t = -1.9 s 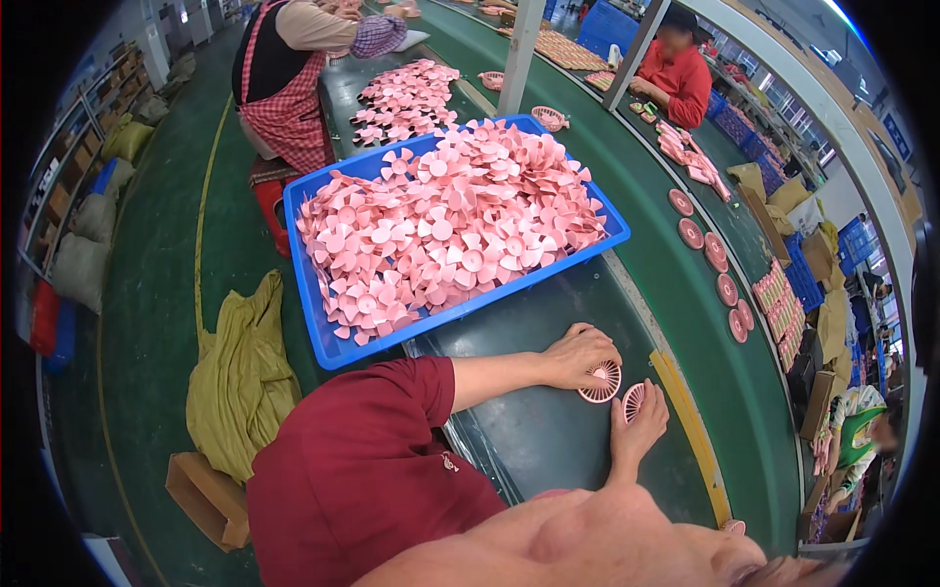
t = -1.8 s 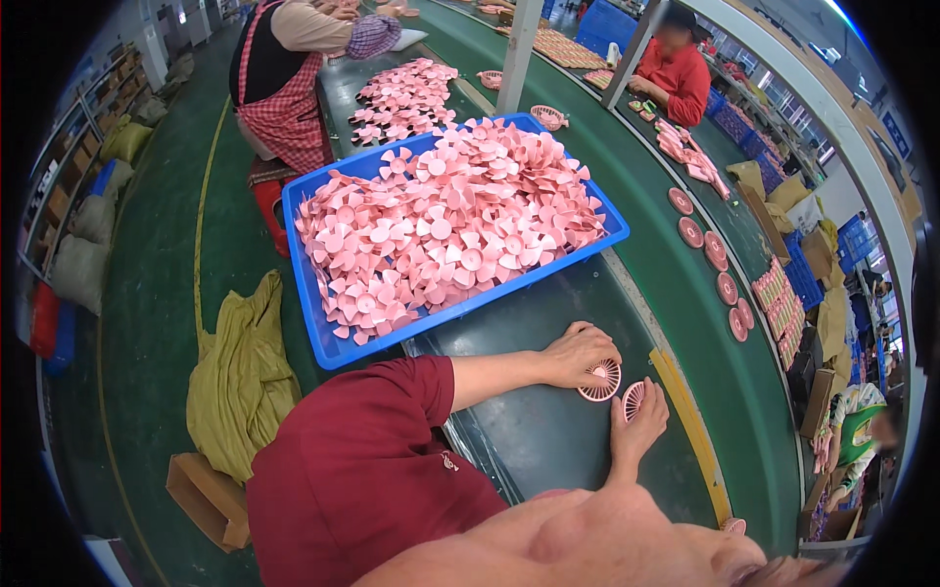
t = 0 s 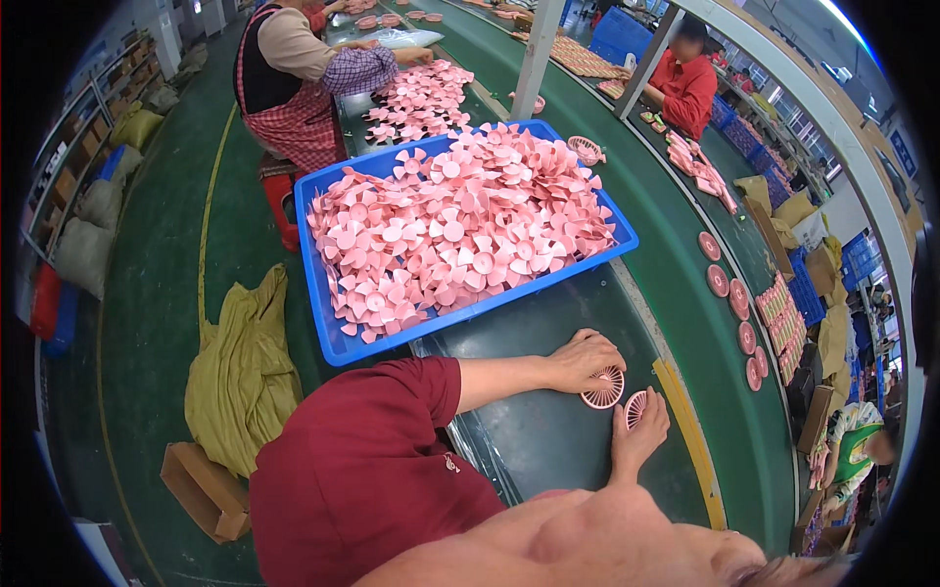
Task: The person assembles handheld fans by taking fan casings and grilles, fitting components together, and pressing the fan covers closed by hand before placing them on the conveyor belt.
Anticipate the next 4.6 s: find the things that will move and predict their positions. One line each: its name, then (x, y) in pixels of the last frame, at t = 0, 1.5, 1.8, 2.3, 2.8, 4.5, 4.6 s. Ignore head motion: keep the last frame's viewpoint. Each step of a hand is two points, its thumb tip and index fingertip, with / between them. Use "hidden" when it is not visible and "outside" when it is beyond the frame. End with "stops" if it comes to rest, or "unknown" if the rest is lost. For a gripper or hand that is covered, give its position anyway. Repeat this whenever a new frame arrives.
round pink fan grille: hidden hidden hidden hidden hidden (731, 357) (761, 382)
left hand: (605, 388)/(617, 369) (603, 389)/(616, 369) (604, 390)/(618, 375) (609, 356)/(619, 346) (647, 342)/(656, 334) (648, 349)/(656, 343) (646, 348)/(653, 342)

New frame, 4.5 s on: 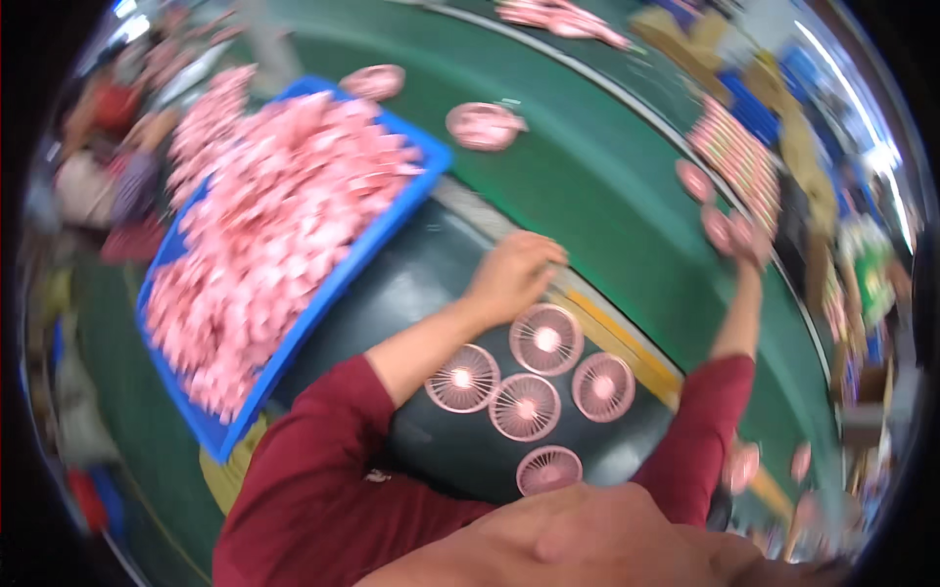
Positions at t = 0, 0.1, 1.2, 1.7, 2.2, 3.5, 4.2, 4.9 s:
pink fan casing with blades: (482, 126) (482, 126) (482, 126) (482, 126) (482, 126) (619, 207) (616, 319) (607, 299)
round pink fan grille: (695, 181) (695, 181) (695, 181) (695, 181) (765, 239) (664, 318) (651, 315) (621, 296)
round pink fan grille: (717, 227) (764, 253) (678, 295) (544, 375) stops
round pink fan grille: hidden hidden (671, 322) (548, 475) stops
left hand: (568, 279)/(576, 268) (565, 278)/(572, 267) (591, 274)/(593, 267) (593, 279)/(596, 274) (580, 275)/(585, 266) (621, 191)/(608, 169) (608, 267)/(615, 255) (590, 260)/(608, 260)
right hand: (744, 234)/(758, 236) (738, 238)/(755, 231) (690, 321)/(688, 293) (632, 347)/(620, 330) (723, 230)/(739, 215) (684, 327)/(685, 324) (628, 323)/(665, 316) (583, 331)/(646, 280)

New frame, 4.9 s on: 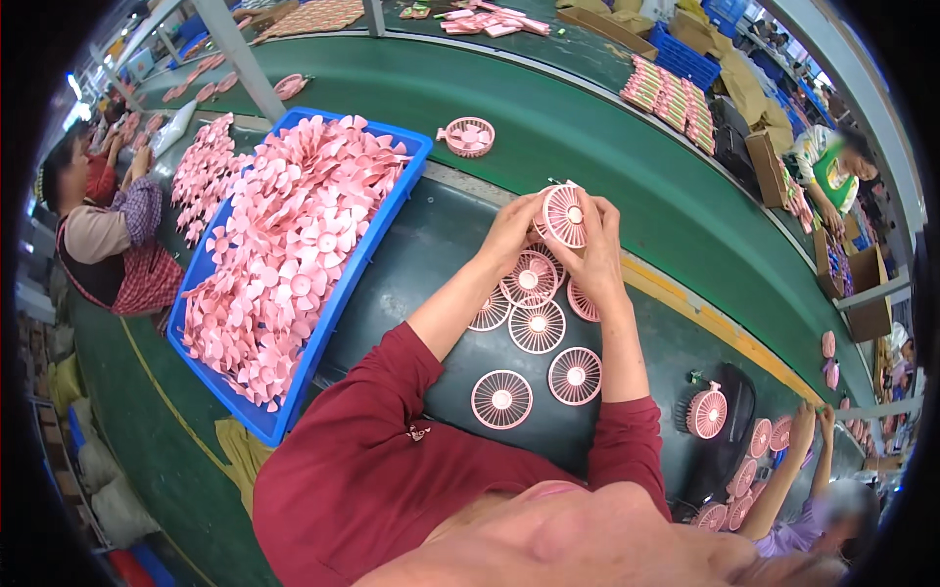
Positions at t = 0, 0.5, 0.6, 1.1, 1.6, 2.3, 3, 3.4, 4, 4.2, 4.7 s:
pink fan casing with blades: (558, 217) (535, 231) (538, 229) (532, 224) (538, 216) (714, 292) stops
pink fan casing with blades: (468, 138) (468, 138) (468, 138) (468, 138) (468, 138) (528, 162) (532, 186) (573, 236) (584, 230) (587, 232) (580, 226)
round pink fan grille: (568, 216) (542, 225) (546, 224) (537, 222) (546, 214) (718, 292) stops
round pink fan grille: (527, 279) (527, 279) (527, 279) (527, 279) (527, 279) (527, 279) (561, 255) (567, 236) (590, 233) (591, 236) (594, 224)
left hand: (535, 194)/(549, 193) (528, 196)/(553, 204) (526, 193)/(554, 201) (541, 191)/(563, 190) (564, 220)/(552, 189) (517, 161)/(500, 151) (512, 161)/(518, 158) (534, 189)/(564, 200) (558, 204)/(570, 186) (561, 211)/(575, 190) (566, 210)/(574, 192)
right hand: (548, 245)/(580, 190) (533, 247)/(559, 196) (537, 247)/(563, 193) (547, 244)/(573, 193) (589, 222)/(560, 205) (559, 269)/(568, 233) (556, 241)/(572, 241) (534, 258)/(565, 239) (551, 254)/(607, 199) (551, 258)/(605, 201) (568, 241)/(603, 197)

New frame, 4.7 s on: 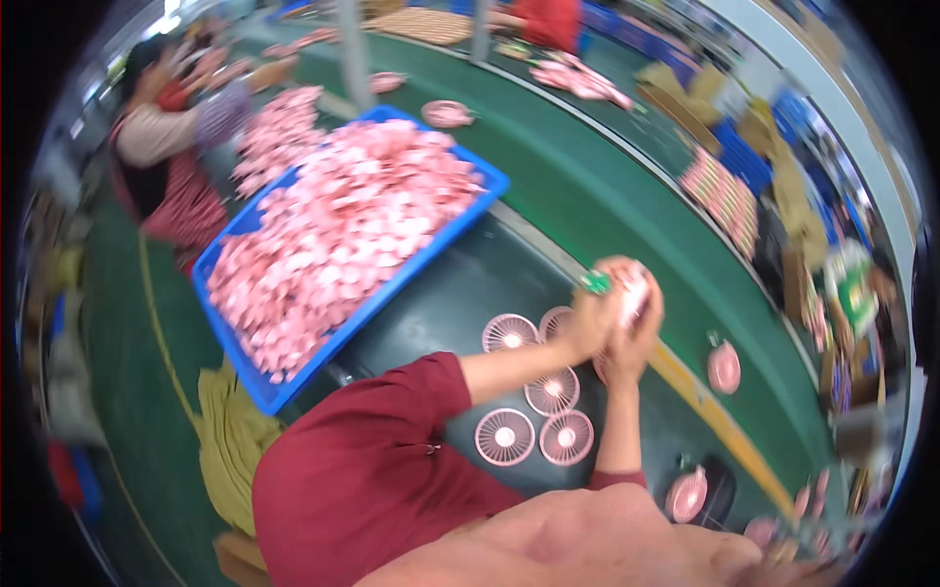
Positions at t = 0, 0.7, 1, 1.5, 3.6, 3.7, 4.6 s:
pink fan casing with blades: (627, 298) (630, 305) (623, 303) (665, 311) (733, 359) stops
pink fan casing with blades: (445, 113) (445, 113) (445, 113) (445, 113) (607, 294) (610, 295) (648, 305)
round pink fan grille: (636, 299) (642, 302) (635, 303) (672, 312) (736, 358) stops
round pink fan grille: (560, 327) (560, 327) (560, 327) (560, 327) (612, 297) (615, 298) (653, 307)
left hand: (614, 280)/(624, 266) (643, 309)/(641, 281) (630, 289)/(630, 279) (629, 303)/(626, 268) (606, 256)/(627, 260) (609, 261)/(629, 261) (638, 308)/(640, 272)
right hand: (608, 309)/(647, 276) (658, 302)/(636, 282) (625, 304)/(641, 280) (663, 305)/(685, 294) (592, 308)/(634, 287) (595, 308)/(640, 285) (662, 301)/(667, 287)

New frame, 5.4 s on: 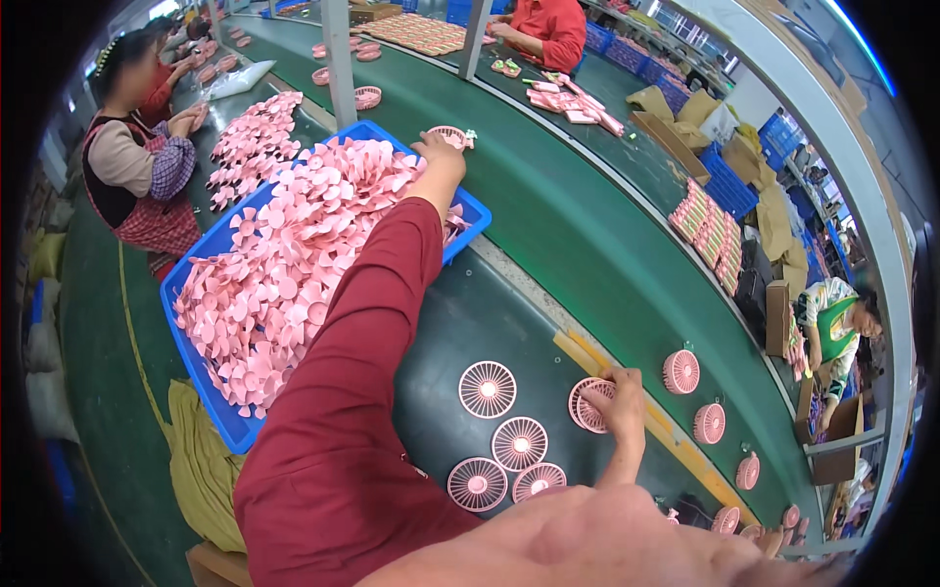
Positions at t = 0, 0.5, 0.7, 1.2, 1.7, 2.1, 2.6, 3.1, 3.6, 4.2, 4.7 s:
pink fan casing with blades: (446, 141) (457, 171) (468, 185) (558, 213) (616, 335) (630, 359) (640, 373) (634, 367) (697, 397) stops
round pink fan grille: (593, 405) (597, 398) (596, 398) (605, 389) (668, 369) (646, 374) (654, 387) (643, 378) (700, 396) stops
round pink fan grille: (590, 408) (590, 408) (590, 408) (590, 408) (590, 408) (590, 408) (590, 408) (590, 408) (590, 408) (595, 389) (635, 364)
left hand: (446, 159)/(438, 142) (456, 161)/(452, 151) (453, 163)/(451, 158) (552, 190)/(549, 180) (593, 291)/(595, 282) (590, 294)/(615, 305) (609, 347)/(612, 321) (598, 327)/(605, 311) (586, 335)/(595, 317) (588, 328)/(592, 310) (594, 331)/(595, 312)
right hand: (582, 393)/(603, 375) (595, 389)/(606, 372) (598, 386)/(606, 374) (613, 367)/(620, 362) (618, 352)/(641, 344) (585, 352)/(617, 346) (620, 351)/(628, 320) (609, 349)/(621, 315) (630, 351)/(655, 336) (583, 387)/(600, 354) (628, 350)/(640, 356)

